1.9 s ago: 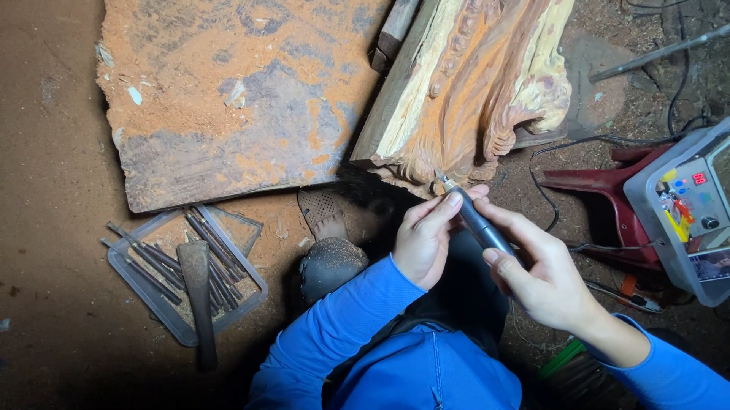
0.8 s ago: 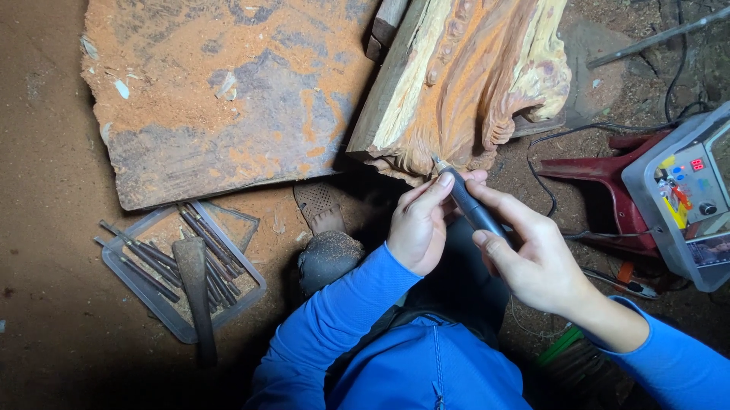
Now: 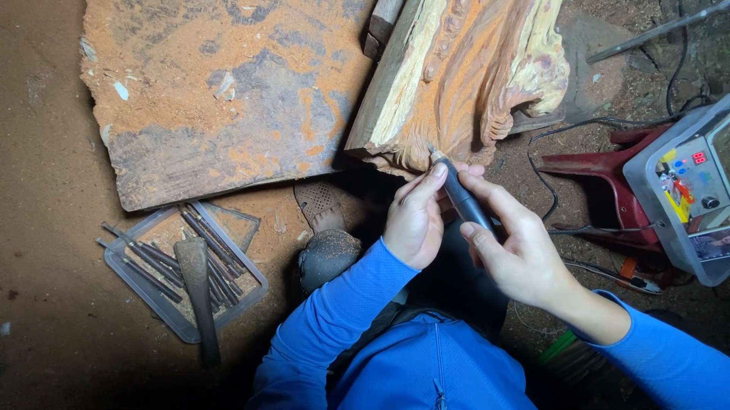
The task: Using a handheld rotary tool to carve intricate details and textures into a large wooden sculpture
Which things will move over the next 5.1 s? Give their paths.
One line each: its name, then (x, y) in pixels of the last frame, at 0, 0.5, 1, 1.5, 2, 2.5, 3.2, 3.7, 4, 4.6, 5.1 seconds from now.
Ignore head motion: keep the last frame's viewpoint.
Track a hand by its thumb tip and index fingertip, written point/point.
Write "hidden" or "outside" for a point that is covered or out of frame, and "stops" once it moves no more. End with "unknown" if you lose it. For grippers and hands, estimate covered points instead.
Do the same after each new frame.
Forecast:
dark handheld rotary carving tool: (467, 205) (466, 208) (469, 213) (486, 244) (504, 240) (487, 208) (481, 212) (484, 221) (487, 211) stops
left hand: (441, 169)/(464, 168) (441, 172)/(465, 172) (443, 178)/(466, 176) (478, 208)/(496, 202) (475, 191)/(497, 190) (452, 162)/(471, 156) (454, 167)/(474, 162) (458, 177)/(478, 173) (459, 169)/(477, 163) stops
right hand: (468, 227)/(462, 174) (468, 230)/(463, 179) (473, 236)/(465, 185) (491, 277)/(490, 218) (485, 274)/(497, 223) (480, 225)/(479, 200) (471, 229)/(470, 206) (478, 243)/(477, 218) (485, 225)/(482, 203) stops

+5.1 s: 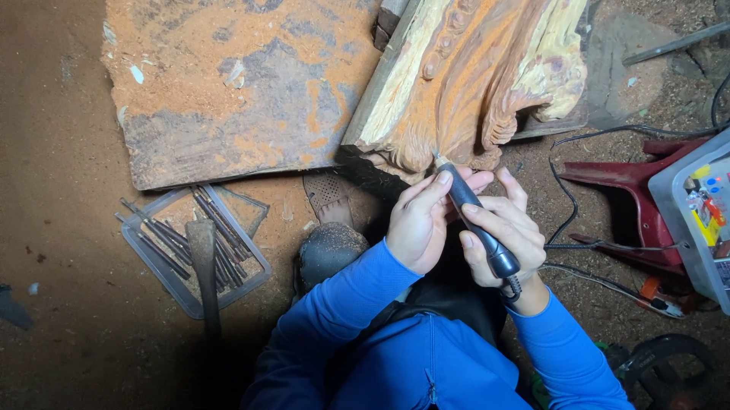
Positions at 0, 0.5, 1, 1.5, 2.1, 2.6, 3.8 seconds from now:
dark handheld rotary carving tool: (476, 219) (479, 233) (476, 216) (472, 216) (468, 220) (463, 219) (438, 224)
left hand: (451, 172)/(471, 166) (459, 187)/(483, 183) (461, 178)/(476, 175) (459, 175)/(470, 178) (462, 182)/(470, 183) (457, 171)/(472, 183) (434, 183)/(443, 183)
right hand: (465, 235)/(466, 210) (457, 259)/(469, 227) (482, 233)/(474, 189) (477, 230)/(467, 188) (472, 238)/(465, 194) (462, 240)/(461, 187) (437, 254)/(442, 194)

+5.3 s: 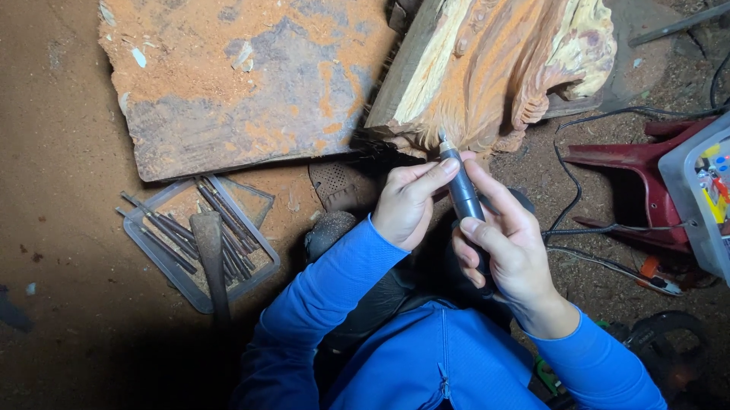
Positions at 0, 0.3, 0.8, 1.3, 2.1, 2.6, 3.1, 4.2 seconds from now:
dark handheld rotary carving tool: (465, 199) (463, 202) (458, 209) (453, 212) stops
left hand: (462, 156)/(470, 161) (460, 161)/(468, 163) (456, 170)/(465, 169) (452, 174)/(459, 172) (453, 175)/(459, 181) (453, 181)/(459, 182) (452, 182)/(462, 187) (456, 182)/(464, 181)
right hand: (462, 222)/(467, 154) (463, 231)/(468, 174) (459, 236)/(465, 180) (449, 237)/(461, 181) stops

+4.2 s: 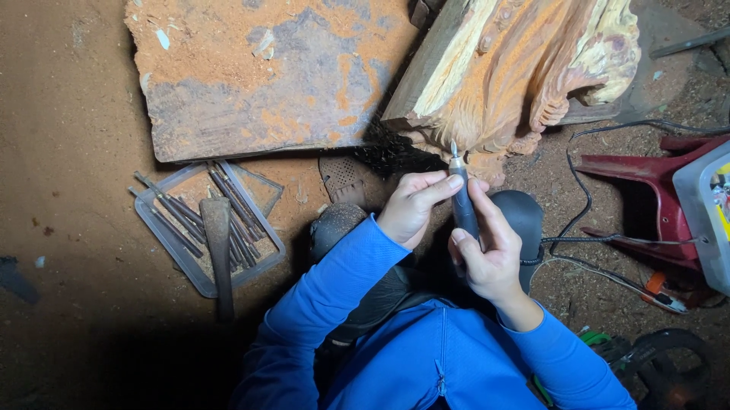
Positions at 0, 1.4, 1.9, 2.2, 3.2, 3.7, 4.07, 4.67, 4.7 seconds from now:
dark handheld rotary carving tool: (464, 211) (471, 210) (473, 200) (474, 198) (482, 211) (480, 197) stops
left hand: (473, 177)/(480, 178) (467, 174)/(474, 175) (468, 166)/(476, 171) (475, 161)/(482, 167) (475, 176)/(479, 177) (477, 159)/(480, 160) stops
right hand: (459, 230)/(475, 183) (465, 230)/(479, 181) (469, 229)/(483, 172) (469, 225)/(484, 170) (479, 234)/(490, 181) (477, 223)/(487, 166) (476, 221)/(487, 164) (471, 222)/(482, 165) (472, 222)/(481, 165)

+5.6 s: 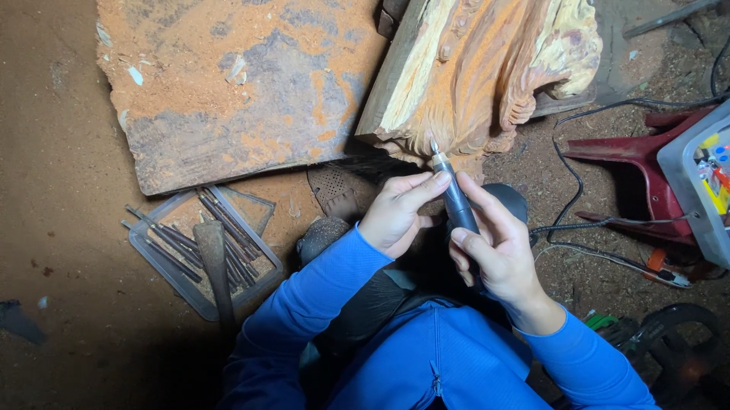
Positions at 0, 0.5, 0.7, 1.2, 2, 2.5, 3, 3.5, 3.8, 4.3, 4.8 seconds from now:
dark handheld rotary carving tool: (459, 208) (467, 214) (465, 211) (464, 210) (465, 209) (474, 207) (479, 204) (484, 202) stops
left hand: (451, 176)/(459, 176) (463, 181)/(470, 186) (466, 176)/(473, 187) (455, 179)/(461, 183) (455, 183)/(462, 179) (462, 182)/(470, 183) (473, 179)/(478, 180) (471, 181)/(474, 183) (468, 177)/(477, 180) (459, 185)/(477, 183) (458, 183)/(474, 180)
right hand: (456, 235)/(461, 178) (465, 241)/(469, 188) (464, 239)/(468, 185) (463, 236)/(466, 181) (464, 234)/(460, 180) (477, 229)/(469, 179) (482, 225)/(476, 176) (488, 225)/(478, 176) (493, 220)/(479, 174) (494, 228)/(476, 179) (492, 226)/(475, 178)

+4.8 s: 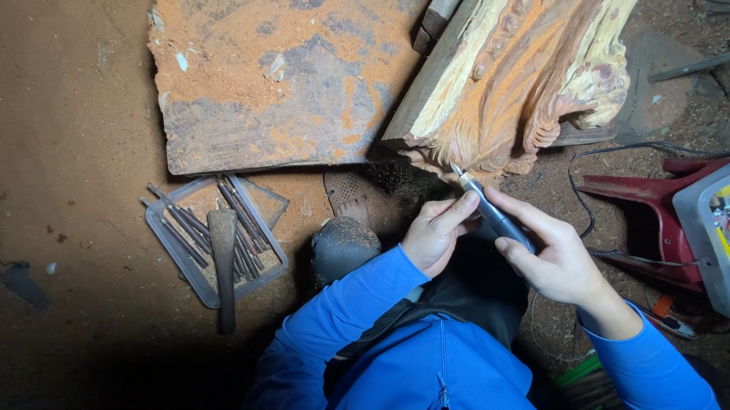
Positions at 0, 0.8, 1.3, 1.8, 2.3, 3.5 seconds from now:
dark handheld rotary carving tool: (497, 219) (507, 213) (515, 210) (520, 203) (519, 197) (523, 194)
left hand: (473, 197)/(489, 197) (487, 191)/(500, 199) (484, 195)/(501, 191) (490, 190)/(505, 190) (489, 191)/(508, 188) (494, 190)/(511, 186)
right hand: (503, 242)/(491, 194) (513, 231)/(495, 192) (525, 231)/(504, 190) (530, 222)/(509, 182) (538, 217)/(504, 181) (538, 211)/(506, 179)

